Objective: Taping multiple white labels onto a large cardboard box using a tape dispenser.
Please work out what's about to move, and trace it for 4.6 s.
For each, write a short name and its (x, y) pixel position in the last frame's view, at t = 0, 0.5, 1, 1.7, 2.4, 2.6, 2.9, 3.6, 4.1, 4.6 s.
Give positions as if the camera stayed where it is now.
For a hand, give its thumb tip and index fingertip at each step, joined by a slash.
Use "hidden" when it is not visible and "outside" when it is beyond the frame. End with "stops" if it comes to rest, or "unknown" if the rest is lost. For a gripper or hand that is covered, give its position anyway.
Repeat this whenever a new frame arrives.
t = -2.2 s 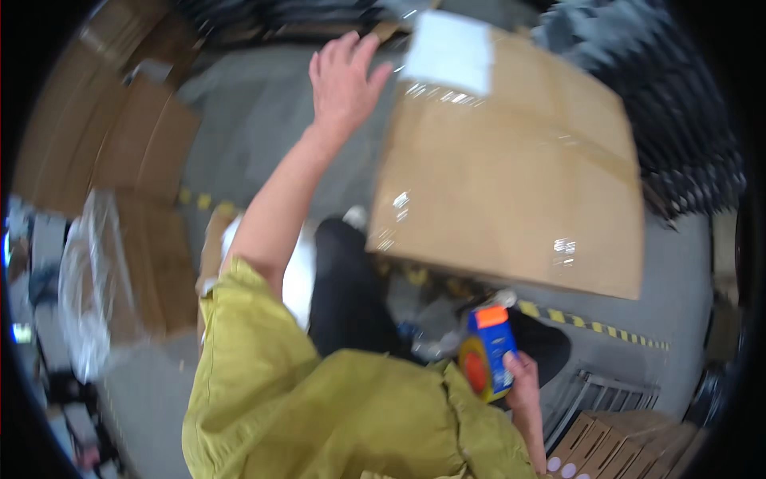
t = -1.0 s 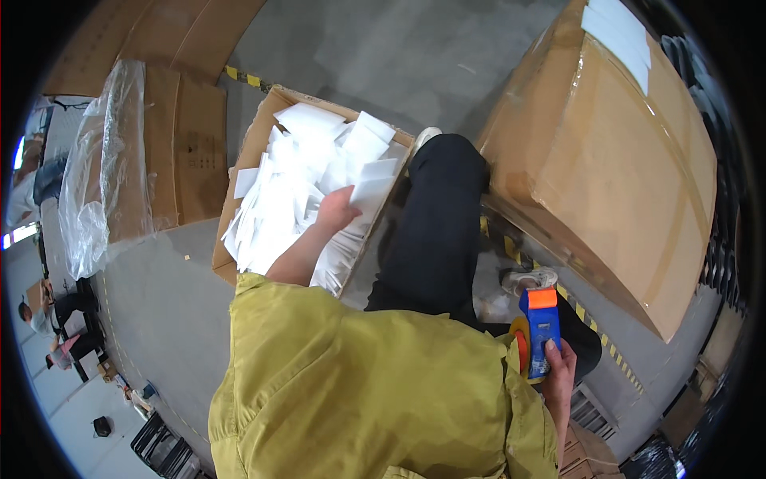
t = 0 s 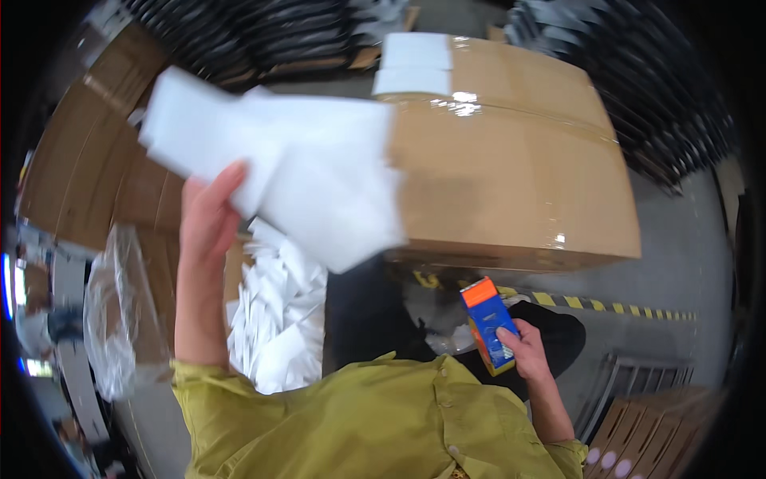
blue and orange tape dispenser: (490, 326) (508, 339) (506, 327) (506, 328) (517, 340) (507, 337) (496, 354) (498, 353) (494, 336) (505, 338)
stack of white labels: (281, 162) (540, 148) (541, 154) (558, 168) stops
white rectangular label: hidden hidden hidden (516, 88) (450, 139) (438, 191) (449, 192) (449, 192) (449, 192) (460, 189)
left hand: (240, 164)/(245, 142) (515, 118)/(492, 98) (508, 113)/(489, 86) (505, 92)/(494, 81) (426, 145)/(421, 130) (426, 213)/(416, 193) (451, 246)/(448, 220) (450, 375)/(480, 332) (466, 268)/(464, 245) (456, 246)/(478, 215)
right hand: (500, 331)/(496, 330) (516, 348)/(511, 346) (514, 336)/(509, 334) (513, 337)/(507, 335) (528, 361)/(523, 345) (519, 364)/(515, 339) (506, 397)/(512, 354) (495, 388)/(513, 365) (492, 388)/(515, 345) (507, 378)/(520, 344)

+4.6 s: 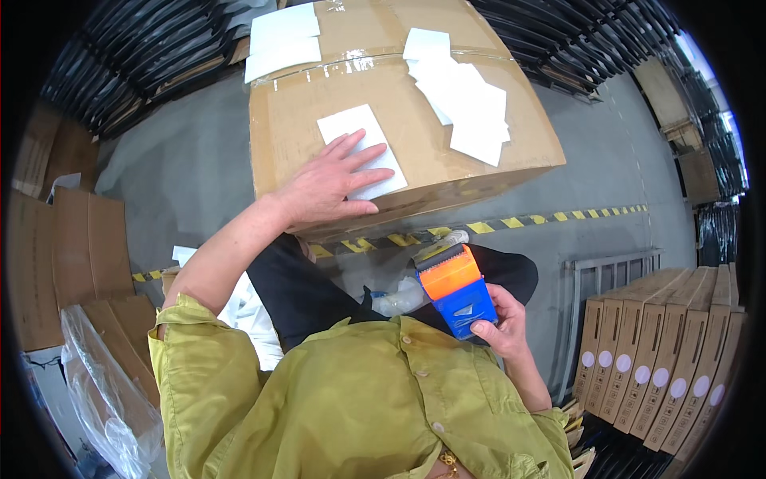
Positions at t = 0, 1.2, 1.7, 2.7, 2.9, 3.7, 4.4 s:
blue and orange tape dispenser: (455, 289) (416, 289) (412, 284) (410, 276) (410, 286) (422, 253) (433, 286)
white rectangular label: (361, 151) (364, 151) (368, 156) (361, 163) (351, 174) (493, 395) (298, 85)
left hand: (374, 211)/(388, 172) (380, 181)/(379, 184) (366, 121)/(364, 115) (295, 189)/(305, 202) (354, 201)/(369, 217) (440, 337)/(461, 333) (287, 109)/(278, 89)
right hand: (471, 327)/(473, 289) (429, 324)/(431, 298) (425, 314)/(428, 293) (425, 298)/(424, 286) (425, 307)/(422, 291) (438, 272)/(425, 278) (447, 284)/(440, 287)

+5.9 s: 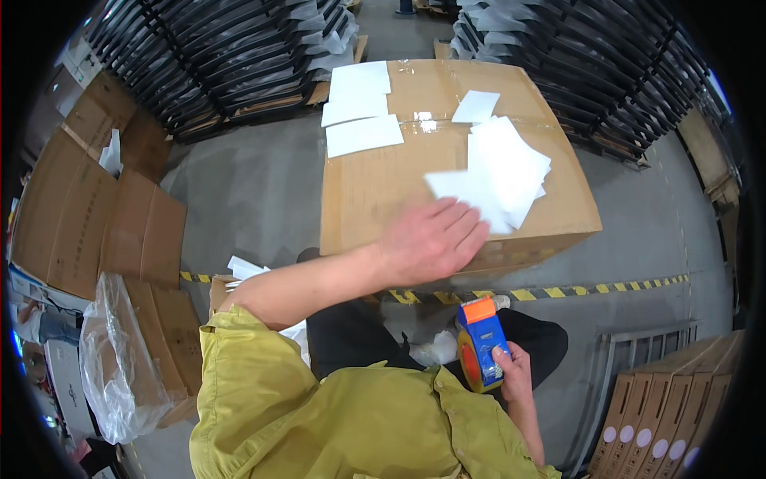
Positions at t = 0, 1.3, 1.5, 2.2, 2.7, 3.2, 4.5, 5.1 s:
blue and orange tape dispenser: (482, 345) (487, 327) (485, 327) (490, 339) (482, 359) (469, 361) (465, 332) (455, 301)
white rectangular label: (464, 196) (459, 220) (459, 220) (443, 215) (433, 221) stops
left hand: (463, 241)/(482, 226) (308, 187)/(303, 179) (313, 194)/(312, 187) (420, 246)/(452, 224) (464, 313)/(476, 307) (456, 347)/(457, 352) (429, 206)/(424, 201) (420, 196)/(413, 172)
right hand: (495, 348)/(488, 345) (506, 341)/(505, 328) (502, 341)/(502, 327) (512, 361)/(504, 341) (496, 401)/(501, 359) (479, 407)/(496, 361) (473, 363)/(477, 342) (462, 318)/(465, 311)

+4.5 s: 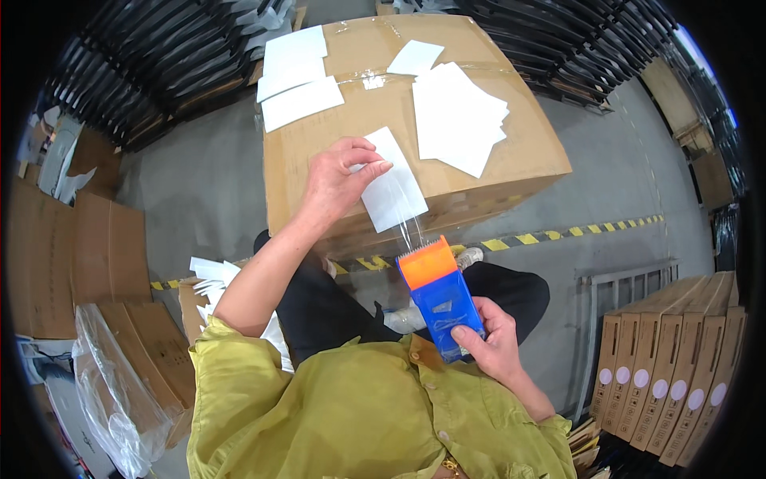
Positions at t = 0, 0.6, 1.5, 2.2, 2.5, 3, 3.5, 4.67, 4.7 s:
blue and orange tape dispenser: (440, 298) (425, 266) (431, 293) (432, 305) (444, 300) (440, 302) (437, 301) (452, 307) (453, 308)
white rectangular label: (388, 181) (391, 181) (372, 203) (403, 204) (359, 176) (305, 132) stops
left hand: (385, 167)/(378, 163) (375, 158)/(365, 134) (395, 228)/(399, 222) (408, 245)/(407, 231) (318, 202)/(329, 167) (309, 155)/(297, 133) (296, 151)/(283, 138) (438, 148)/(455, 122) (432, 144)/(456, 117)
right hand: (453, 331)/(455, 307) (435, 284)/(437, 275) (442, 312)/(439, 293) (456, 306)/(445, 305) (461, 290)/(452, 296) (452, 298)/(448, 301) (447, 298)/(443, 302) (465, 313)/(461, 311) (468, 314)/(463, 311)

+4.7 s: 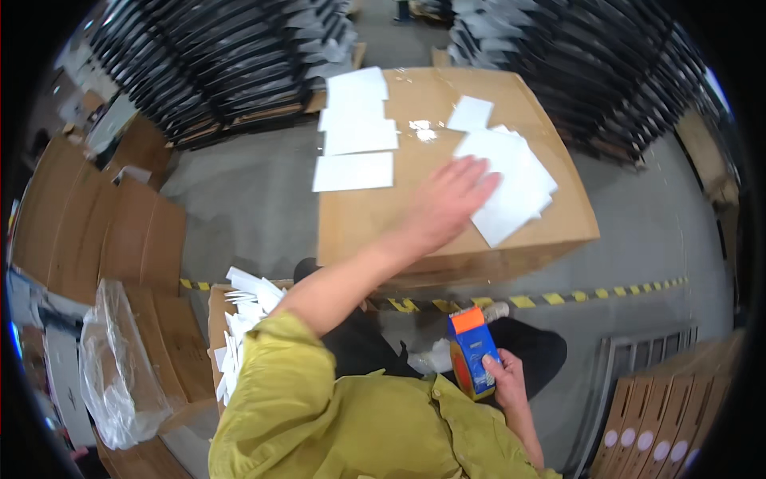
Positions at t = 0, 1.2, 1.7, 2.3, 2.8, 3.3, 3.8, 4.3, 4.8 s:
blue and orange tape dispenser: (472, 352) (524, 356) (522, 344) (514, 358) (491, 368) (466, 354) (473, 348) (477, 358) (466, 319)
white rectangular label: hidden (485, 208) (491, 220) (420, 213) stops
left hand: (469, 198)/(493, 175) (438, 311)/(444, 300) (473, 249)/(484, 233) (425, 259)/(433, 248) (483, 341)/(482, 330) (443, 313)/(441, 313) (449, 304)/(449, 306) (414, 226)/(409, 226) (412, 192)/(408, 188)
right hand: (485, 359)/(480, 356) (546, 382)/(539, 356) (545, 370)/(534, 342) (536, 388)/(527, 352) (504, 395)/(506, 360) (479, 385)/(477, 356) (487, 377)/(486, 350) (490, 386)/(490, 363) (480, 339)/(478, 328)

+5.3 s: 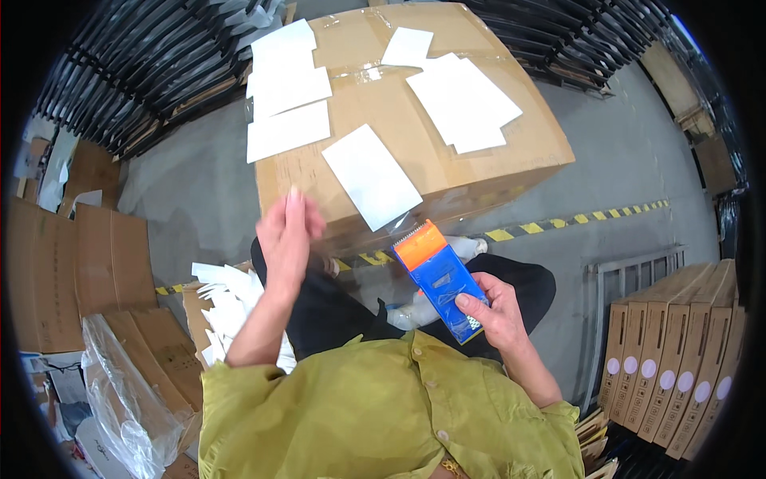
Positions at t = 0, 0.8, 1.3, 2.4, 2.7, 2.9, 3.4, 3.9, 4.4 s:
blue and orange tape dispenser: (442, 280) (446, 311) (454, 294) (464, 299) (471, 300) (479, 288) (490, 313) (470, 320) (469, 310)
white rectangular label: (371, 176) (418, 196) (297, 181) (295, 171) stops
white rectangular label: hidden hidden hidden (446, 98) (422, 76) (388, 174) (407, 162) stops
left hand: (308, 195)/(315, 200) (418, 253)/(418, 245) (281, 213)/(268, 184) (460, 141)/(450, 104) (405, 125)/(430, 92) (378, 218)/(395, 185) (455, 246)/(444, 212) (460, 283)/(458, 289) (433, 241)/(432, 242)
right hand: (459, 299)/(454, 287) (470, 312)/(459, 310) (468, 288)/(461, 293) (474, 301)/(467, 302) (482, 302)/(474, 303) (495, 300)/(488, 293) (509, 346)/(501, 315) (488, 355)/(492, 315) (486, 348)/(486, 313)

